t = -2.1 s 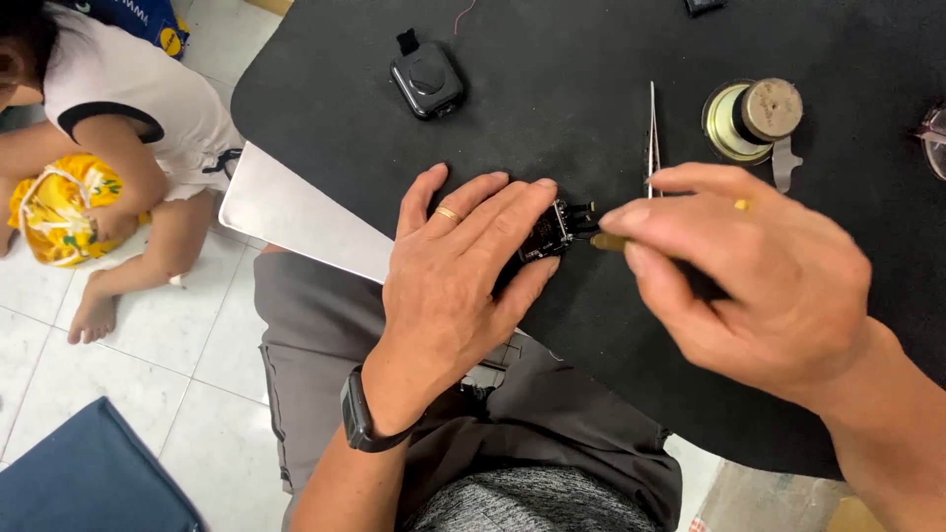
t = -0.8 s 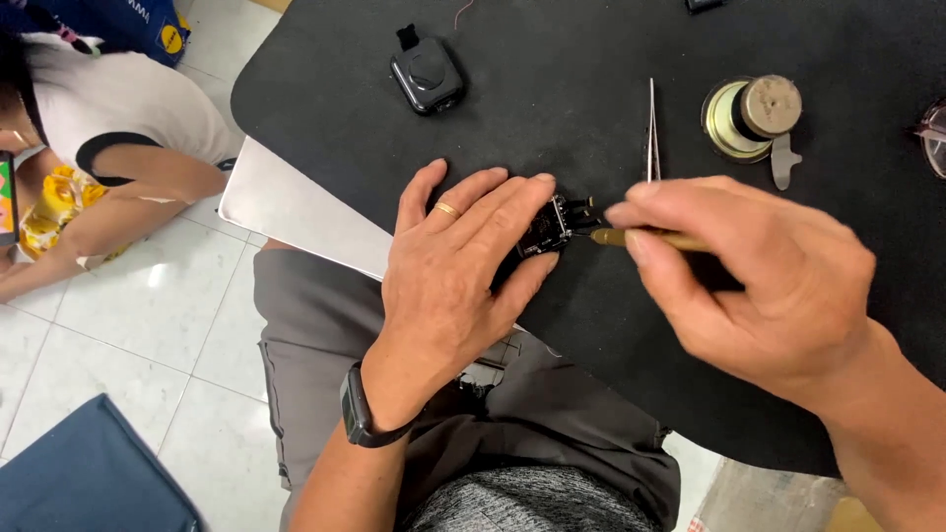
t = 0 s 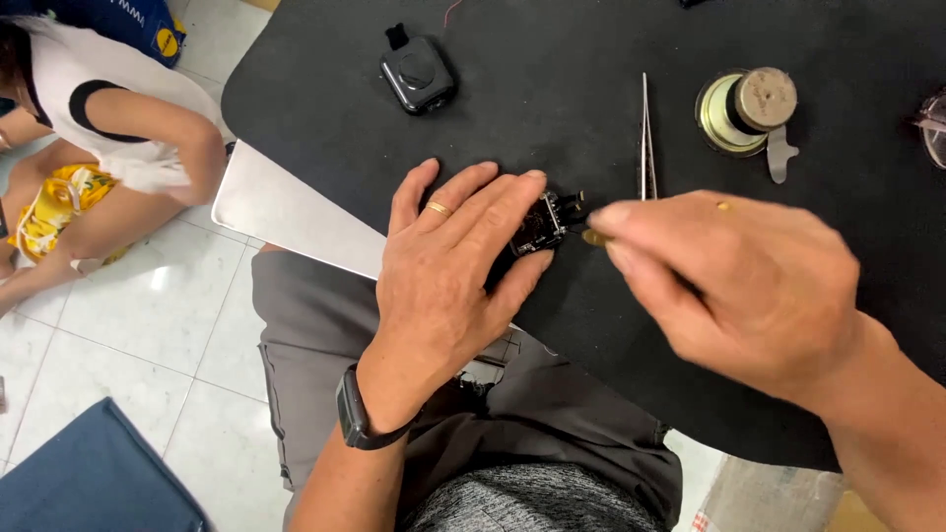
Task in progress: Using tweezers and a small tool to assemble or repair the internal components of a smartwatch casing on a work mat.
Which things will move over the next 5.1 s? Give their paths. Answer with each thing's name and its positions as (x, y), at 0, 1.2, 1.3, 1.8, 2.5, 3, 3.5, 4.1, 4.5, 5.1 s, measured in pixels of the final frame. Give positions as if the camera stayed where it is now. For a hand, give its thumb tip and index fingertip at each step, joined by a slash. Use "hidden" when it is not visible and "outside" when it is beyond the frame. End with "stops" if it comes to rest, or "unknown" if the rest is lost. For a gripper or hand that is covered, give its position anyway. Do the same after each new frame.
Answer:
small brass-colored screwdriver: (609, 241) (604, 241) (616, 240) (610, 241) (613, 239) (614, 239) (597, 244) (601, 242) (646, 240) (615, 239)
right hand: (621, 226)/(617, 215) (630, 229)/(625, 230) (621, 222)/(626, 219) (633, 228)/(628, 225) (616, 219)/(622, 224) (613, 217)/(629, 217) (607, 237)/(617, 242) (612, 231)/(629, 224) (609, 217)/(643, 216) (622, 220)/(634, 217)

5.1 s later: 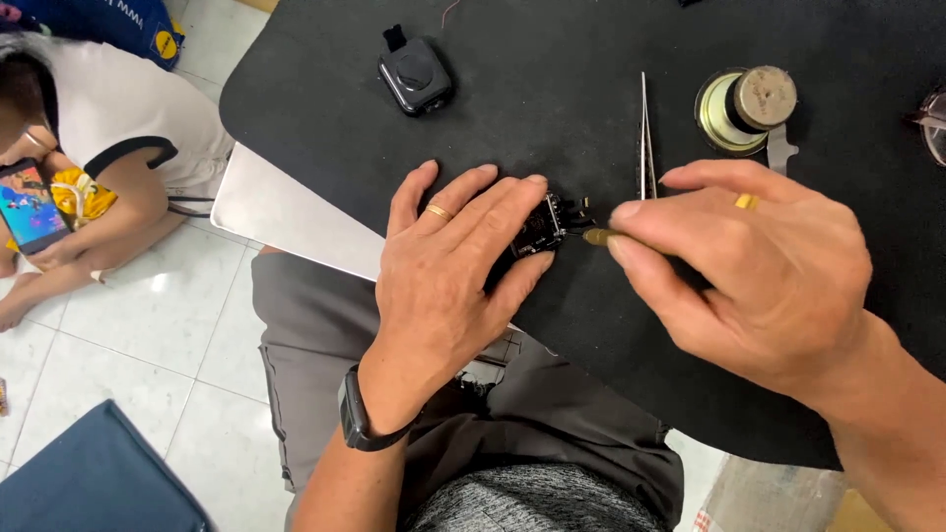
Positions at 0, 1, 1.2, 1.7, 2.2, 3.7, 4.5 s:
small brass-colored screwdriver: (615, 238) (611, 238) (646, 239) (604, 242) (607, 239) (595, 241) (614, 238)
right hand: (622, 220)/(634, 216) (619, 224)/(632, 215) (607, 220)/(654, 209) (618, 223)/(627, 229) (607, 233)/(619, 215) (624, 235)/(622, 236) (624, 215)/(630, 216)

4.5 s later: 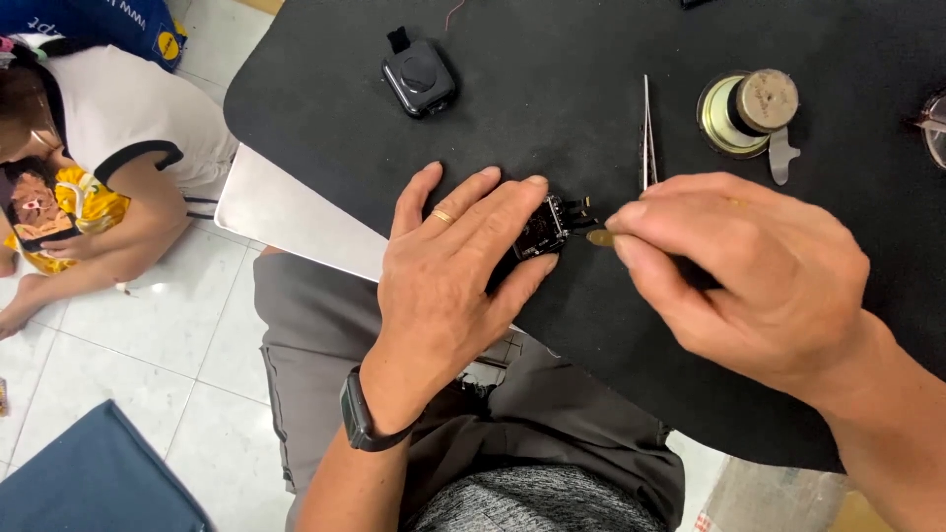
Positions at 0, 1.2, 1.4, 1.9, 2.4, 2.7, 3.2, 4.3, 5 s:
small brass-colored screwdriver: (615, 239) (593, 243) (611, 241) (600, 241) (595, 242) (594, 242) (612, 239) (644, 239) (624, 240)
right hand: (624, 216)/(630, 218) (621, 239)/(620, 237) (640, 226)/(602, 227) (613, 242)/(629, 230) (636, 230)/(628, 234) (632, 232)/(629, 233) (625, 220)/(621, 222) (606, 227)/(646, 202) (604, 232)/(634, 217)

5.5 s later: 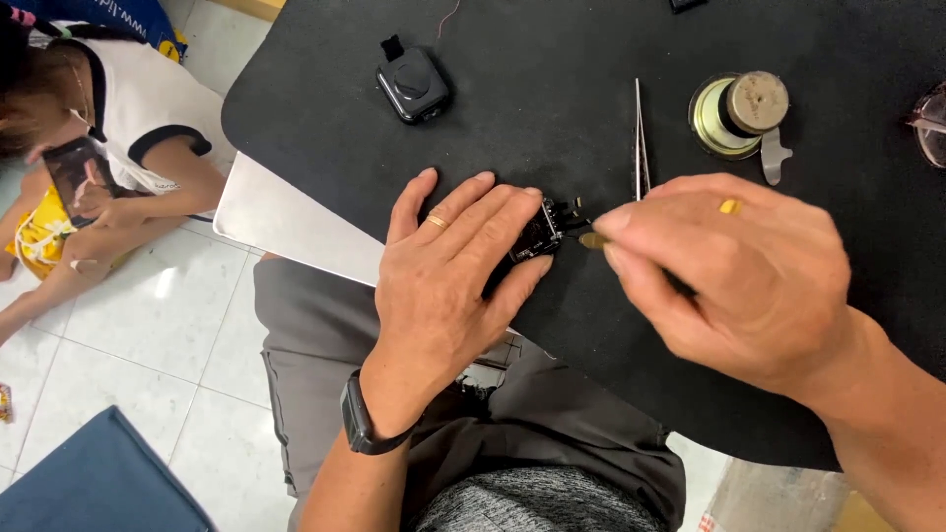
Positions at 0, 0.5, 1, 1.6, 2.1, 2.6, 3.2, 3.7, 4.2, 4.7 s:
small brass-colored screwdriver: (603, 242) (602, 243) (636, 241) (617, 241) (625, 243) (592, 247) (597, 247) (589, 248) (592, 247) (580, 250)
right hand: (617, 223)/(617, 219) (596, 239)/(619, 232) (616, 220)/(634, 202) (610, 221)/(630, 208) (618, 222)/(622, 211) (611, 240)/(619, 239) (614, 260)/(630, 253) (602, 253)/(621, 246) (597, 252)/(618, 232) (607, 233)/(602, 246)

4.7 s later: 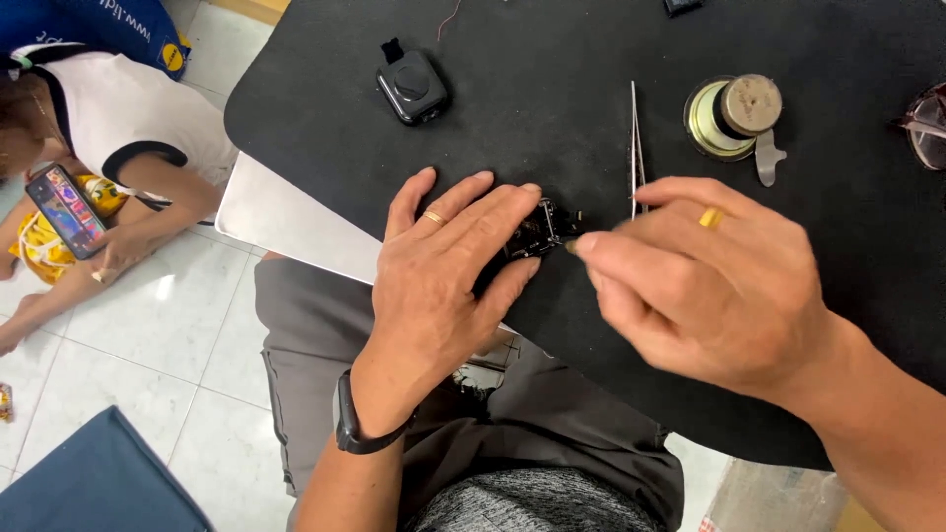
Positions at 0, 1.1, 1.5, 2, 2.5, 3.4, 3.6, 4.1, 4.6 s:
small brass-colored screwdriver: (575, 248) (585, 247) (570, 248) (572, 247) (626, 252) (568, 248) (574, 247) (588, 245) (585, 245)
right hand: (601, 232)/(595, 244) (602, 230)/(603, 226) (601, 253)/(593, 253) (603, 249)/(592, 248) (602, 239)/(623, 195) (601, 255)/(586, 255) (608, 266)/(579, 261) (604, 235)/(610, 220) (595, 239)/(609, 217)

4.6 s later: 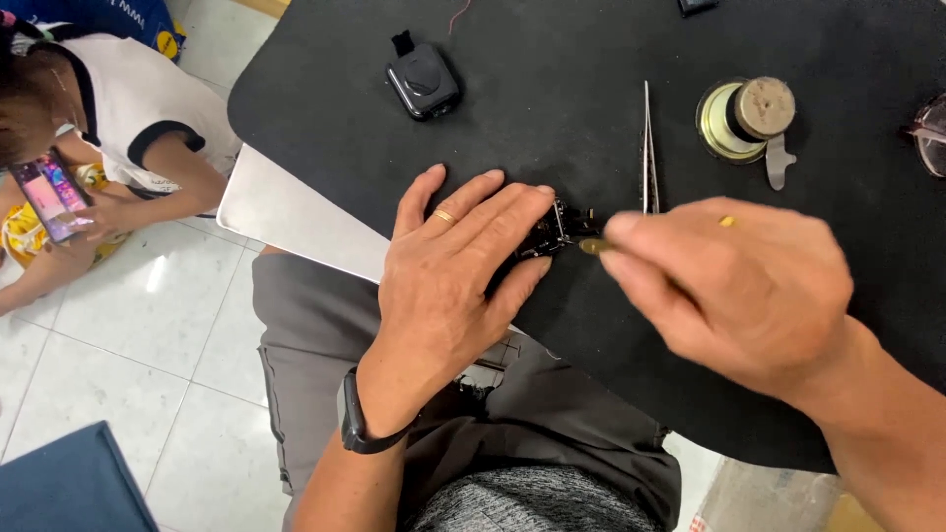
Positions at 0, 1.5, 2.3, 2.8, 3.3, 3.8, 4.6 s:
small brass-colored screwdriver: (600, 247) (591, 249) (584, 251) (588, 246) (656, 213) (639, 202) (642, 205)
right hand: (609, 240)/(626, 218) (601, 253)/(620, 254) (594, 236)/(598, 235) (605, 243)/(586, 229) (648, 194)/(646, 173) (634, 177)/(625, 169) (637, 168)/(630, 165)

